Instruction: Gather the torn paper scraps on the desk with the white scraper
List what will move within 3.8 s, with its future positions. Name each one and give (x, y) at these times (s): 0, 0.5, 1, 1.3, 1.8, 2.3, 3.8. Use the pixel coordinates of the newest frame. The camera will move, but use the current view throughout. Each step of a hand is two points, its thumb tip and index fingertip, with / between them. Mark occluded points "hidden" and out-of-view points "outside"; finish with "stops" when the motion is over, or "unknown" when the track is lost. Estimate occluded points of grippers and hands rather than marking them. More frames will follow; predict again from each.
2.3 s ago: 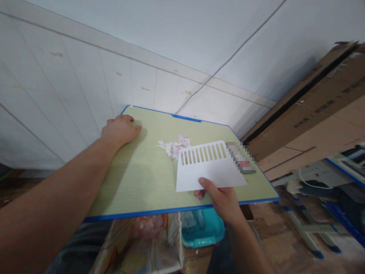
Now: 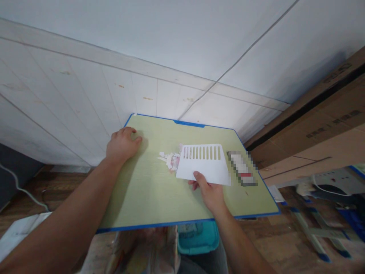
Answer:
white slotted plastic scraper: (203, 164) (202, 161) (200, 169) (201, 171) (198, 174) (200, 178) (211, 183)
small white paper scrap: hidden hidden (173, 183) (171, 189) (168, 199) (167, 201) (182, 210)
right hand: (193, 169)/(192, 181) (192, 169)/(191, 179) (191, 176)/(191, 185) (190, 181)/(190, 188) (188, 187)/(189, 194) (190, 191)/(189, 203) (203, 195)/(205, 208)

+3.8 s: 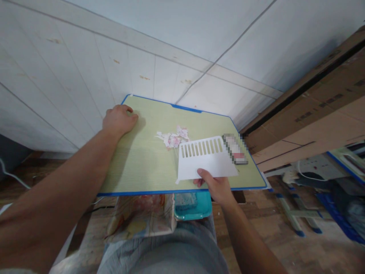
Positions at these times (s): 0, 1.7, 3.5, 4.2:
white slotted plastic scraper: (205, 158) (215, 152) (191, 143) (192, 145)
right hand: (197, 168)/(199, 181) (206, 160)/(206, 169) (180, 151)/(182, 160) (181, 155)/(184, 162)

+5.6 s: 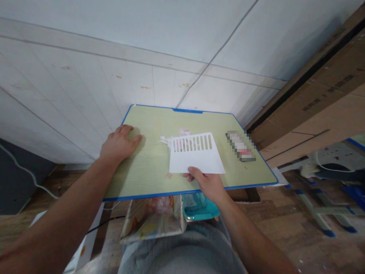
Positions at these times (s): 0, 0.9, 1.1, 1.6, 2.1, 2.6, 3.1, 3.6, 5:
white slotted plastic scraper: (194, 154) (192, 159) (191, 161) (188, 163) (227, 147) (213, 137) (213, 140) (219, 143) (213, 147)
small pink paper scrap: (169, 176) (168, 187) (168, 188) hidden hidden hidden hidden hidden hidden
right hand: (189, 168)/(190, 180) (187, 175)/(188, 184) (187, 176)/(190, 182) (187, 180)/(187, 180) (215, 157)/(214, 162) (203, 147)/(202, 153) (204, 148)/(204, 153) (208, 150)/(207, 159) (206, 157)/(206, 167)

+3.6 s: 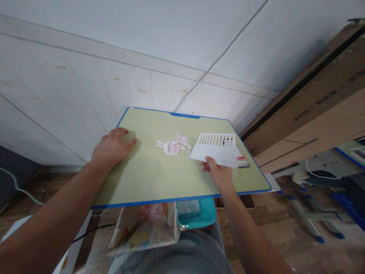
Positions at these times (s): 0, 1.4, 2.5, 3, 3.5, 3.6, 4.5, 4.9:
white slotted plastic scraper: (216, 149) (210, 154) (212, 163) (216, 162) (216, 148) (215, 149) (213, 154) (213, 157)
right hand: (205, 157)/(203, 165) (202, 164)/(202, 173) (211, 176)/(213, 184) (214, 172)/(216, 178) (206, 156)/(204, 163) (206, 158)/(205, 164) (207, 165)/(206, 173) (207, 168)/(206, 176)

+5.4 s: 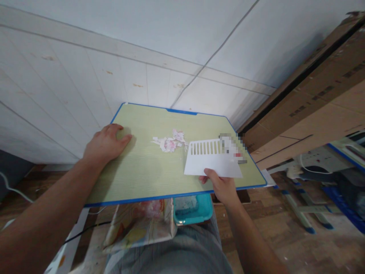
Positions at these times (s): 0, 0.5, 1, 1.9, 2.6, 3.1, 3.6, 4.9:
white slotted plastic scraper: (210, 158) (206, 165) (207, 171) (198, 171) (180, 137) (184, 164) (160, 127) (199, 140)
pile of torn pink and white paper scraps: (171, 142) (171, 142) (171, 142) (171, 142) (171, 142) (171, 142) hidden (179, 134)
right hand: (205, 169)/(204, 181) (198, 176)/(199, 188) (199, 183)/(199, 195) (191, 183)/(191, 198) (178, 148)/(178, 152) (184, 178)/(186, 183) (158, 137)/(158, 139) (195, 147)/(195, 147)

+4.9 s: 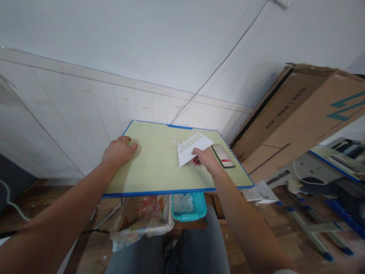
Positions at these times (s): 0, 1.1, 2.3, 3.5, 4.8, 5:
white slotted plastic scraper: (193, 148) (213, 147) (210, 161) (216, 167) (209, 169) (214, 164)
pile of torn pink and white paper scraps: (177, 144) (184, 151) stops
small white paper scrap: hidden (192, 157) (187, 174) (190, 180) (191, 191) hidden
left hand: (135, 145)/(130, 141) (154, 137)/(152, 136) (156, 135)/(153, 133) (158, 138)/(154, 135) stops
right hand: (190, 154)/(190, 153) (206, 152)/(206, 158) (205, 168)/(204, 177) (209, 172)/(208, 181) (205, 173)/(208, 187) (207, 170)/(206, 181)

